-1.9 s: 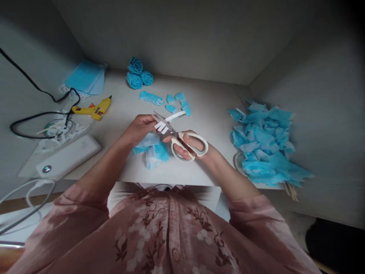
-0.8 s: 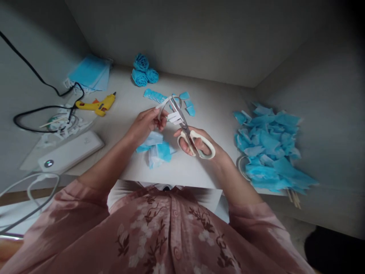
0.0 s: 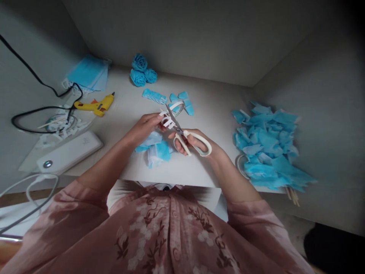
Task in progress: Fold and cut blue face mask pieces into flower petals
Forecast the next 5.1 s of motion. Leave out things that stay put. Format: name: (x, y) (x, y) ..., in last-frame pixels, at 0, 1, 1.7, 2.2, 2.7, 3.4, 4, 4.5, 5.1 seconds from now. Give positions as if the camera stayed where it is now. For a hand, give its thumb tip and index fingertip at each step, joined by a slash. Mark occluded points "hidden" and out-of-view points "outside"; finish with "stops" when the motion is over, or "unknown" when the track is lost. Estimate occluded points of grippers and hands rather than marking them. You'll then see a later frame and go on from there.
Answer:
white-handled scissors: (185, 135) (186, 136) (182, 148) (176, 166) (252, 157) (196, 144) (192, 149) (189, 155) (189, 155)
thin white tape roll: (174, 110) (175, 110) (170, 124) (169, 105) (217, 127) (218, 130) stops
square blue mask piece: (152, 139) (152, 139) (152, 139) (152, 139) (152, 139) (152, 139) (152, 139) (150, 122) (156, 121)
left hand: (165, 114)/(166, 125) (164, 119)/(169, 124) (169, 129)/(167, 128) (168, 103)/(167, 110) (211, 126)/(215, 125) (154, 111)/(158, 107) (150, 111)/(155, 114) (141, 100)/(157, 106) (154, 120)/(156, 101)
right hand: (187, 135)/(171, 140) (192, 129)/(173, 142) (174, 159)/(173, 154) (173, 176)/(182, 170) (272, 166)/(242, 150) (202, 143)/(202, 150) (165, 143)/(164, 137) (159, 119)/(162, 122) (174, 110)/(171, 107)

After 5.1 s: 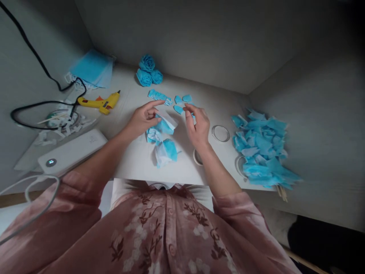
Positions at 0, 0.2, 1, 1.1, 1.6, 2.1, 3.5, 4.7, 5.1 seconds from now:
square blue mask piece: (166, 122) (167, 122) (177, 116) (173, 118) (171, 119) (175, 115) (172, 113) stops
left hand: (164, 121)/(165, 103) (165, 122)/(168, 104) (160, 108)/(161, 101) (159, 107)/(161, 105) (175, 131)/(165, 133) (168, 124)/(164, 125) (169, 124)/(161, 128) (168, 121)/(162, 125) (165, 118)/(164, 121)
right hand: (185, 113)/(181, 109) (170, 123)/(171, 118) (184, 113)/(181, 115) (181, 116)/(178, 118) (178, 118)/(176, 120) (184, 114)/(181, 118) (177, 115)/(174, 112) stops

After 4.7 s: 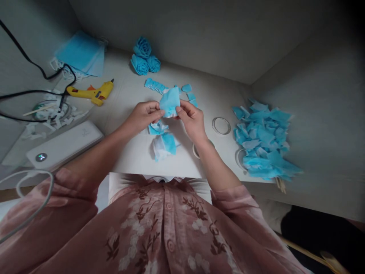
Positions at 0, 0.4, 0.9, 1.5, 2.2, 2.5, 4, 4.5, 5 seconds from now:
square blue mask piece: (170, 102) (172, 102) (169, 103) (166, 105) (168, 111) (167, 111) (169, 106) (169, 107) (168, 111)
left hand: (166, 112)/(159, 116) (162, 109)/(161, 112) (164, 116)/(165, 113) (162, 111)/(161, 110) (164, 114)/(164, 115) (163, 113)/(162, 116) (158, 92)/(155, 106) (167, 113)/(164, 114) (161, 112)/(162, 114)
right hand: (176, 106)/(172, 101) (175, 106)/(173, 100) (173, 108)/(170, 102) (174, 107)/(170, 108) (170, 112)/(170, 116) (166, 113)/(170, 116) (176, 106)/(172, 109) (170, 110)/(170, 112) (170, 109)/(170, 114)

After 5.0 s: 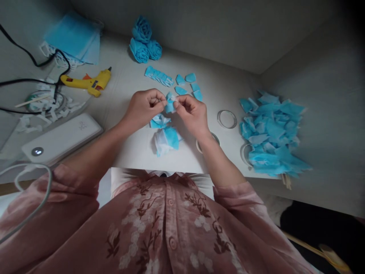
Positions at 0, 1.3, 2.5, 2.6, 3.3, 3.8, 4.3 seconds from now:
square blue mask piece: (170, 103) (171, 107) (171, 106) (170, 107) (170, 108) (169, 113) (182, 103)
left hand: (163, 104)/(163, 106) (164, 105)/(163, 107) (171, 102)/(164, 100) (170, 104)/(164, 102) (166, 107)/(166, 107) (167, 107)/(167, 109) (161, 88)/(157, 95)
right hand: (172, 100)/(173, 106) (170, 104)/(174, 110) (176, 103)/(173, 109) (174, 104)/(171, 110) (169, 109)/(170, 93) (169, 105)/(170, 93) (189, 93)/(190, 83)

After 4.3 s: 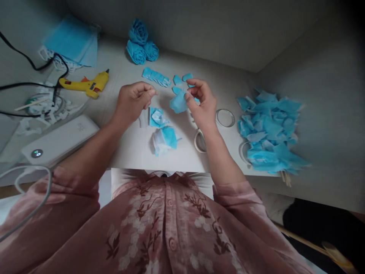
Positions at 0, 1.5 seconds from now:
left hand: (157, 88)/(154, 95) (146, 72)/(151, 93)

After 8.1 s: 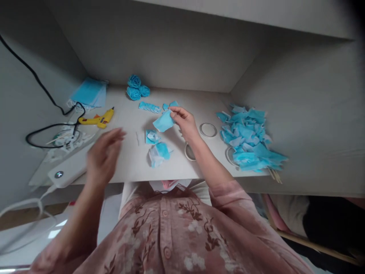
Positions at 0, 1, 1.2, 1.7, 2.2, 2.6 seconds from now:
square blue mask piece: (164, 121) (167, 115) (167, 119) (171, 118) (168, 117) (166, 115)
left hand: (122, 142)/(124, 129) (163, 110)/(161, 112) (164, 113)/(162, 114) (156, 106)/(157, 107) (169, 116)/(165, 107) (168, 124)/(164, 107)
right hand: (170, 113)/(169, 110) (174, 110)/(167, 104) (170, 115)/(170, 117) (178, 111)/(177, 115) (181, 111)/(170, 108) (174, 118)/(166, 109)

